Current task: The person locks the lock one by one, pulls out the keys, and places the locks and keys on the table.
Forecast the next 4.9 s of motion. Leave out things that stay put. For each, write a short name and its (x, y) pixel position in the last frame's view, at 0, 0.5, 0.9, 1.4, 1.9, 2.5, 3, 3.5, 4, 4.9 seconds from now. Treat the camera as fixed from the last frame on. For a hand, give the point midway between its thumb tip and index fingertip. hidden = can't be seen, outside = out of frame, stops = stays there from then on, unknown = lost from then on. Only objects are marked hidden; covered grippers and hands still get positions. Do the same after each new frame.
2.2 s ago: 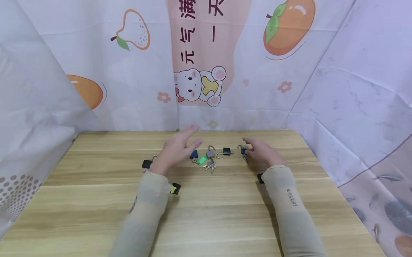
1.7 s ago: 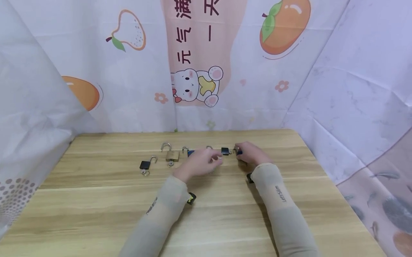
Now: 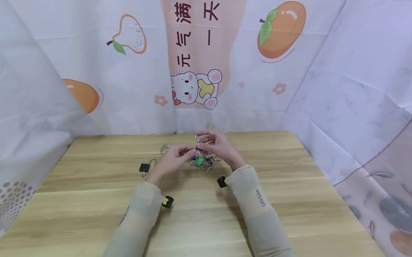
small blue padlock: (198, 146) (197, 147) (195, 147) (194, 148) (193, 146) (192, 143) (193, 144) (193, 142) (194, 143) (192, 139)

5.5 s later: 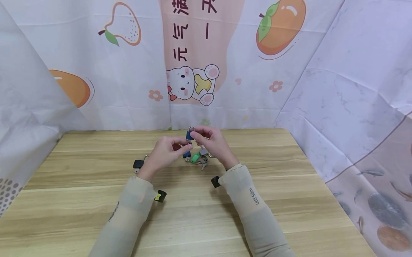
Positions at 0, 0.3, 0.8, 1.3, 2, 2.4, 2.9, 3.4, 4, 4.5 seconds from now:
small blue padlock: (190, 135) (190, 135) (196, 129) (191, 133) (187, 139) (185, 143) (185, 150) (181, 160) (179, 167) (179, 169)
small silver keys: (189, 142) (189, 143) (192, 147) (190, 150) (182, 185) stops
left hand: (195, 147) (194, 146) (198, 153) (195, 155) (182, 184) (178, 184) (180, 172) (180, 168) (177, 174) (176, 174)
right hand: (194, 133) (194, 133) (199, 128) (195, 132) (191, 138) (188, 142) (187, 150) (184, 160) (183, 165) (183, 167)

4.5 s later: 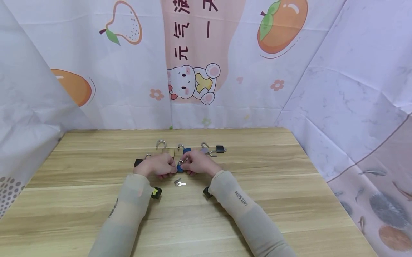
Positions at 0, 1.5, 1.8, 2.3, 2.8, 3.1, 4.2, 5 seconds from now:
larger blue padlock: (187, 151) (188, 152) (189, 152) (188, 152) (190, 152) (193, 149) (194, 141) (194, 144)
left hand: (177, 174) (190, 149) (190, 152) (189, 151) (190, 152) (192, 152) (197, 144) (198, 146)
right hand: (183, 166) (196, 145) (193, 148) (194, 145) (195, 147) (194, 147) (201, 141) (202, 136)

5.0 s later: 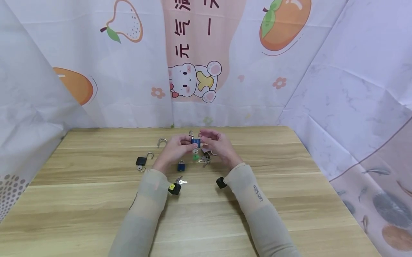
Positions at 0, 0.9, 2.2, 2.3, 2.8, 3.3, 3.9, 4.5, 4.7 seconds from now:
larger blue padlock: (196, 143) (202, 148) (201, 144) (201, 145) (201, 145) (204, 145) (204, 142) (203, 138) (203, 137)
key with green tag: (196, 156) (198, 164) (195, 161) (197, 161) (197, 159) (204, 160) (202, 158) (203, 156) (202, 153)
left hand: (199, 145) (206, 151) (204, 145) (204, 145) (205, 145) (209, 149) (207, 147) stops

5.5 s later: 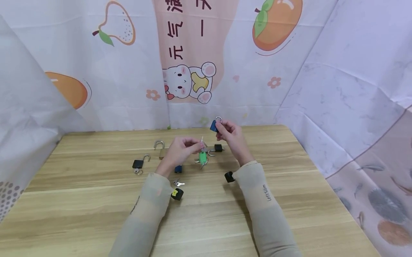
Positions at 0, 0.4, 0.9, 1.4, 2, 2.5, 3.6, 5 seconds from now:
larger blue padlock: (215, 126) (219, 132) (221, 143) (221, 150) (222, 157) (222, 158) (219, 162) (219, 162)
key with green tag: (203, 155) (218, 168) (226, 179) (229, 183) (229, 183) (229, 183) (229, 183) hidden
bunch of silver keys: (201, 163) (201, 163) (201, 163) (201, 163) (201, 163) hidden (204, 160) (192, 163)
left hand: (207, 146) (223, 161) (229, 169) (227, 174) (226, 173) (225, 165) (208, 148) (198, 147)
right hand: (219, 124) (223, 131) (224, 143) (224, 151) (226, 157) (226, 159) (221, 145) (204, 142)

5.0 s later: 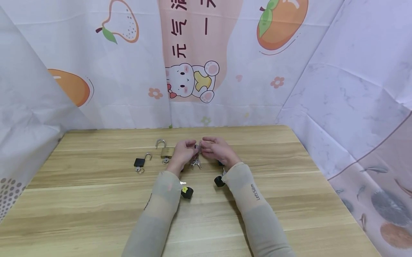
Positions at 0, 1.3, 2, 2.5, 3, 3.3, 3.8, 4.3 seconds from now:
silver padlock: (198, 148) (202, 145) (202, 145) (202, 144) (200, 144) (198, 142) (196, 139) (197, 138)
bunch of silver keys: (196, 162) (200, 160) (200, 161) (199, 158) (197, 156) (196, 154) stops
right hand: (206, 141) (205, 134) (206, 134) (206, 132) (202, 135) (202, 134) (200, 138) (200, 138)

